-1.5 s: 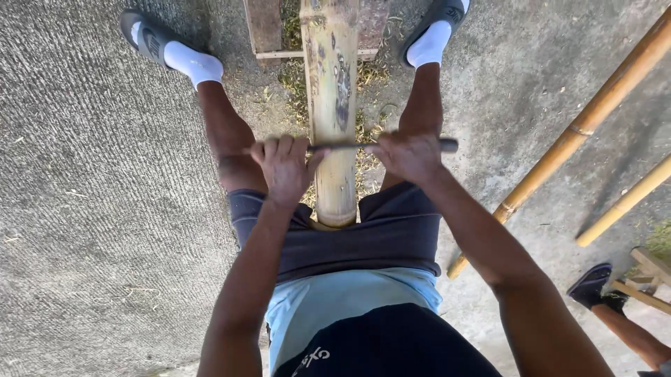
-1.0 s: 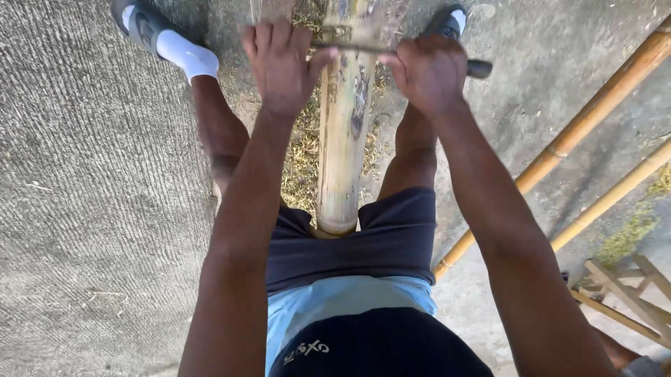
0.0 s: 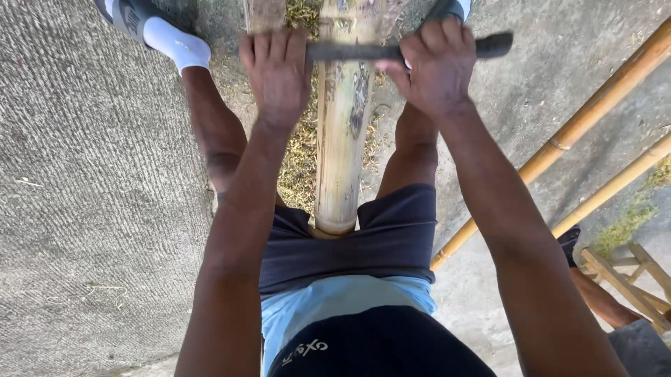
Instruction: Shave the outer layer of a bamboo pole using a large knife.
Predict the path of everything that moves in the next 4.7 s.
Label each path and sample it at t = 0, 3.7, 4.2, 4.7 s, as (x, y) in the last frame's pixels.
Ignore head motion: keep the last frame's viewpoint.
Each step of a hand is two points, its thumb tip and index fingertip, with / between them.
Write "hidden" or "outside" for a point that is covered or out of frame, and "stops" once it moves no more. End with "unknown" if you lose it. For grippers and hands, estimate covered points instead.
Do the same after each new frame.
large dark-bladed knife: (369, 52) (357, 21) (356, 17) (343, 29)
left hand: (306, 52)/(301, 29) (315, 69)/(303, 69) (313, 53)/(300, 53) (310, 63)/(296, 64)

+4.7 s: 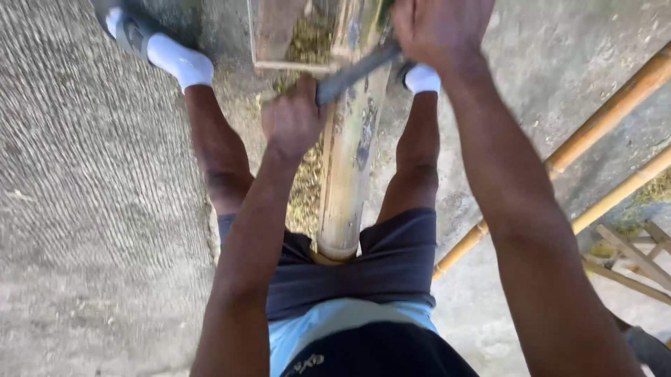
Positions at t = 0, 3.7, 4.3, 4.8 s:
large dark-bladed knife: (362, 68) (378, 43) (393, 68) (393, 105)
right hand: (408, 7)/(416, 12) (402, 82)/(416, 87) (410, 82)/(427, 88) (412, 113)/(425, 121)

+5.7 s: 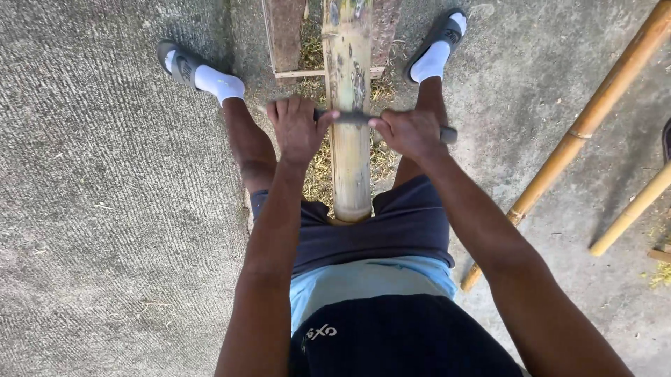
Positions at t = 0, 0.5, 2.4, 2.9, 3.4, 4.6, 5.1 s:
large dark-bladed knife: (358, 119) (353, 116) (355, 10) (355, 103) (354, 139) (350, 38) (351, 40)
right hand: (370, 122)/(388, 127) (367, 121)/(382, 123) (366, 16)/(383, 14) (362, 104)/(383, 112) (365, 142)/(381, 143) (363, 46)/(382, 52) (364, 50)/(378, 60)

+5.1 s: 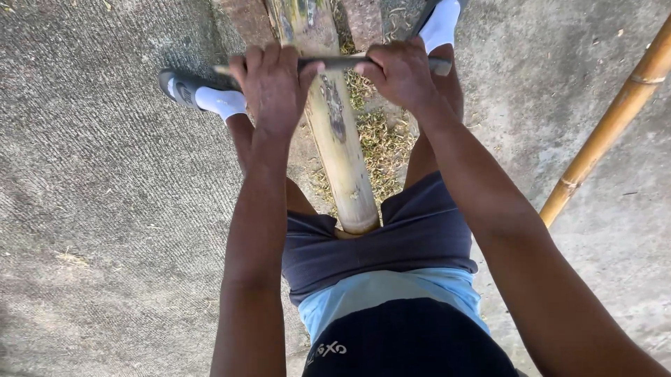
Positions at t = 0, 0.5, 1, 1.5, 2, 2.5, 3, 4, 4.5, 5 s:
large dark-bladed knife: (338, 64) (338, 57) (352, 151) (369, 143) (368, 114) (370, 111) (370, 110) outside outside outside
left hand: (322, 67)/(293, 62) (333, 57)/(307, 37) (344, 153)/(321, 152) (350, 151)/(329, 145) (352, 120)/(331, 118) (351, 119)/(331, 120) (352, 120)/(331, 120) (310, 8)/(293, 0) (330, 11)/outside (319, 6)/(312, 4)
right hand: (355, 70)/(375, 73) (353, 73)/(367, 80) (370, 153)/(385, 154) (383, 148)/(401, 146) (388, 101)/(404, 106) (387, 78)/(408, 92) (389, 76)/(406, 88) (348, 10)/(367, 13) (356, 25)/(374, 36) (361, 36)/(377, 43)

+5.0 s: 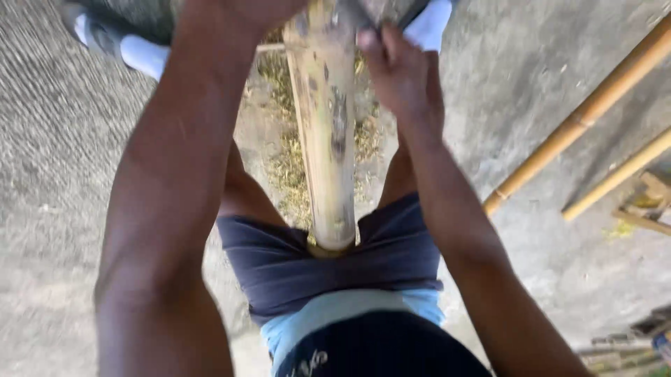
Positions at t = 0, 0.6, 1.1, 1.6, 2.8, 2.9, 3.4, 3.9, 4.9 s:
large dark-bladed knife: (352, 10) (340, 26) (332, 36) (325, 55) (326, 83) (323, 66) (327, 75) (319, 62) outside
left hand: (328, 20)/(317, 11) (321, 36)/(309, 15) (320, 57)/(296, 33) (309, 57)/(286, 28) (268, 73)/(249, 90) (270, 62)/(247, 75) (259, 85)/(252, 89) (250, 67)/(239, 57) outside
right hand: (364, 60)/(376, 68) (360, 72)/(375, 82) (354, 74)/(371, 80) (349, 70)/(368, 77) (364, 73)/(384, 75) (360, 67)/(384, 75) (370, 63)/(380, 63) (382, 80)/(382, 84) outside

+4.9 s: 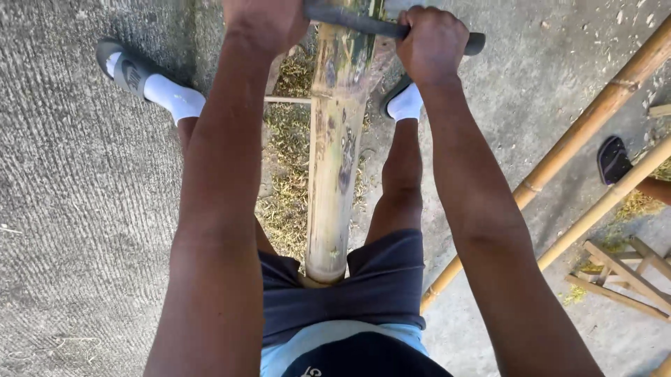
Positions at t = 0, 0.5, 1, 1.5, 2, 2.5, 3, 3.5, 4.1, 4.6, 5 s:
large dark-bladed knife: (353, 21) (355, 87) (361, 27) (360, 159) (360, 84) (356, 150) (363, 135) (371, 58) (366, 38) (372, 41) (355, 184)
left hand: (297, 14)/(287, 9) (306, 74)/(293, 81) (306, 22)/(300, 12) (331, 154)/(307, 161) (319, 74)/(296, 82) (327, 145)/(300, 157) (315, 127)/(307, 134) (320, 53)/(308, 47) (318, 44)/(308, 29) (312, 52)/(302, 46) (315, 181)/(305, 182)
right hand: (405, 20)/(408, 22) (401, 81)/(400, 81) (413, 37)/(412, 34) (396, 158)/(395, 155) (409, 77)/(405, 76) (397, 144)/(393, 143) (406, 132)/(401, 127) (420, 58)/(417, 54) (413, 44)/(411, 40) unknown

